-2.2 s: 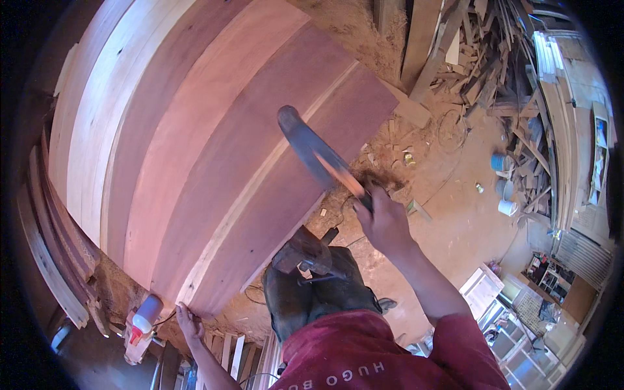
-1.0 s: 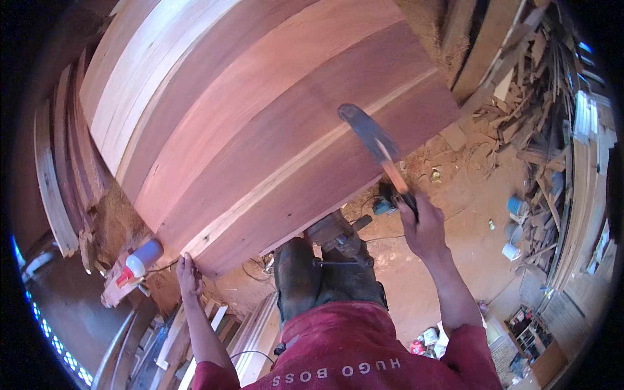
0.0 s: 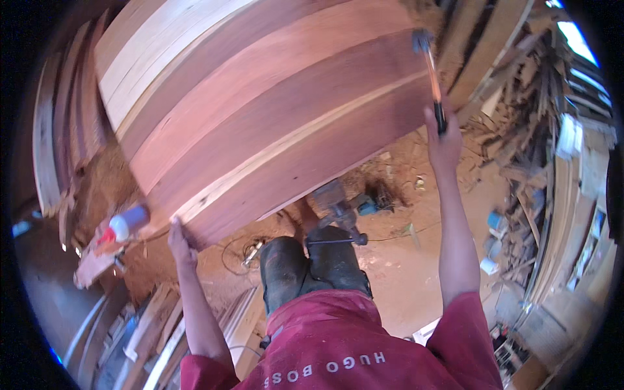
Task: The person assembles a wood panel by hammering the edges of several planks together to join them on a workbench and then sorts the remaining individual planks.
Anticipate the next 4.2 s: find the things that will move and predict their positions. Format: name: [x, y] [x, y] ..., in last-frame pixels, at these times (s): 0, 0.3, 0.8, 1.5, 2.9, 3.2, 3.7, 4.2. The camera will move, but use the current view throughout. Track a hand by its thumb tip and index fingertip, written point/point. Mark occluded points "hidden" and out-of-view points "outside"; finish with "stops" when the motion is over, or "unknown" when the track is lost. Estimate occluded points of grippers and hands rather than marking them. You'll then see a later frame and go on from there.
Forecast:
claw hammer with orange and black handle: [432, 78] [452, 48] [455, 53] [453, 57] [435, 101] [439, 93] [435, 46] [451, 57]
right hand: [426, 114]/[438, 122] [427, 76]/[451, 90] [432, 76]/[450, 90] [434, 76]/[448, 89] [435, 137]/[439, 144] [438, 124]/[441, 135] [422, 67]/[435, 85] [424, 76]/[440, 89]

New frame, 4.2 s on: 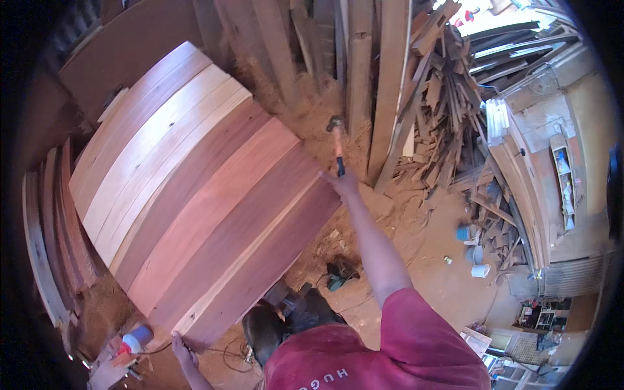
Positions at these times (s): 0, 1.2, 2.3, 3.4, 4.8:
claw hammer with orange and black handle: [338, 144] [313, 221] [304, 216] [300, 215] [249, 213]
left hand: [174, 333]/[179, 326] [172, 331]/[174, 327] [172, 330]/[174, 324] [175, 333]/[176, 330] [128, 289]/[136, 287]
right hand: [321, 173]/[338, 176] [324, 246]/[331, 247] [314, 242]/[323, 239] [312, 241]/[318, 238] [261, 237]/[273, 237]

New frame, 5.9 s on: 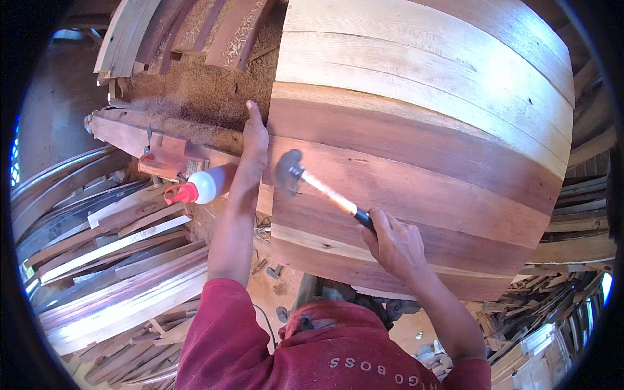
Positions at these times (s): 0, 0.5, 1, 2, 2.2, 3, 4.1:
claw hammer with orange and black handle: [327, 192] [337, 199] [492, 246] [528, 246] [524, 247] [525, 235] [525, 236]
left hand: [248, 101]/[264, 116] [245, 104]/[261, 108] [236, 102]/[248, 102] [236, 97]/[247, 100] [240, 95]/[247, 95] [284, 100]/[269, 90] [273, 106]/[254, 92]
right hand: [366, 231]/[376, 219] [367, 238]/[377, 228] [472, 274]/[472, 271] [512, 264]/[507, 266] [506, 266]/[501, 268] [508, 257]/[505, 259] [508, 256]/[505, 258]

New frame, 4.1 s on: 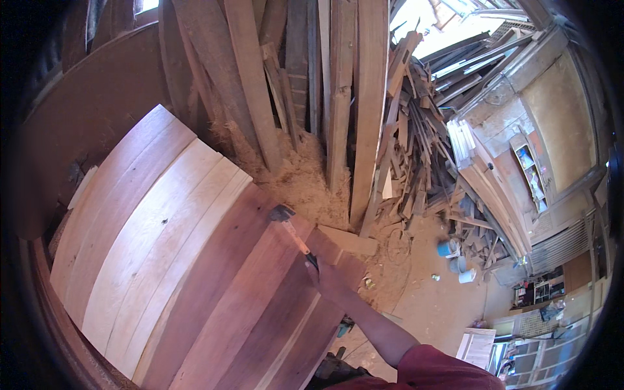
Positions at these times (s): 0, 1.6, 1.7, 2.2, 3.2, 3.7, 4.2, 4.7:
claw hammer with orange and black handle: [296, 237] [295, 233] [304, 230] [304, 227] [184, 288] [220, 234] [231, 171] [235, 169]
left hand: [149, 387]/[139, 387] outside/[138, 385] outside/[138, 384] [104, 372]/[110, 364] [105, 353]/[109, 353] [100, 353]/[103, 350] stops
right hand: [306, 265]/[313, 262] [308, 263]/[316, 254] [311, 262]/[319, 252] [313, 256]/[317, 243] [209, 305]/[214, 298] [236, 262]/[246, 265] [248, 193]/[257, 195] [248, 191]/[259, 192]

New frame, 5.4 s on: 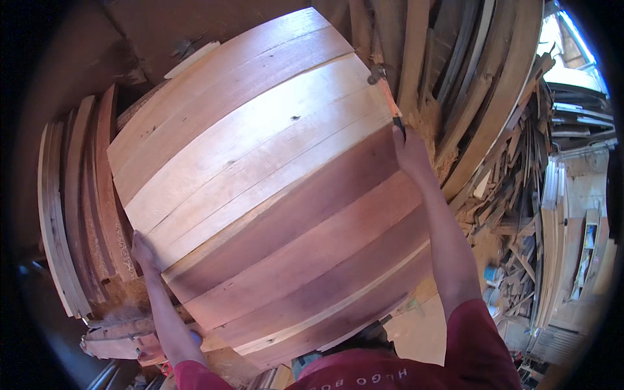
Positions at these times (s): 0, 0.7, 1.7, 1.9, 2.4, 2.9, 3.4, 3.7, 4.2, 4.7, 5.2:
claw hammer with orange and black handle: [389, 99] [331, 30] [356, 20] [347, 35] [266, 65] [144, 141] [149, 143] [184, 174] [401, 314] [383, 311] [387, 313]
left hand: [135, 233]/[139, 230] [141, 232]/[146, 229] [141, 231]/[146, 229] [142, 230]/[146, 228] [142, 229]/[151, 228] [146, 224]/[152, 223] [147, 221]/[155, 221] [144, 232]/[149, 226] [261, 303]/[245, 288] [333, 340]/[335, 321] [327, 340]/[344, 323]
right hand: [396, 127]/[400, 128] [337, 48]/[348, 58] [354, 47]/[363, 52] [356, 53]/[367, 58] [283, 86]/[293, 89] [163, 148]/[174, 143] [168, 157]/[179, 158] [207, 198]/[218, 196] [406, 333]/[411, 324] [381, 332]/[382, 322] [401, 349]/[404, 346]

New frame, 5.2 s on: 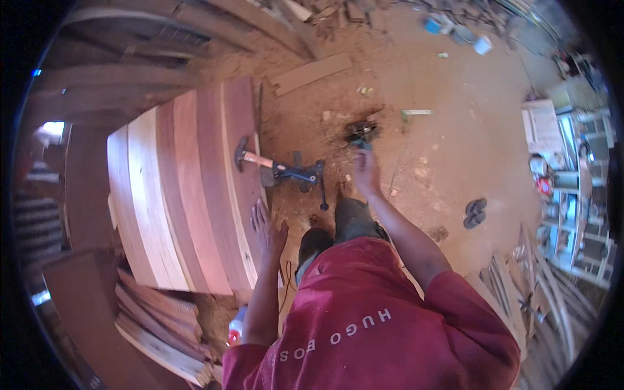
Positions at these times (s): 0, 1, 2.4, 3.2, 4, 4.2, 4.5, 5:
metal clamp crank handle: [323, 187] [327, 198] [325, 198] [321, 177] stops
left hand: [281, 225]/[256, 204] [270, 221]/[260, 204] [280, 237]/[253, 219] [272, 237]/[256, 217] [342, 287]/[347, 281] [359, 304]/[362, 301] [361, 326]/[366, 323] [352, 366]/[356, 364]
right hand: [348, 160]/[350, 155] [327, 211]/[328, 218] [326, 202]/[330, 205] [318, 165]/[323, 178] [370, 193]/[368, 187] [351, 221]/[350, 216] [322, 265]/[321, 259] [314, 281]/[317, 277]

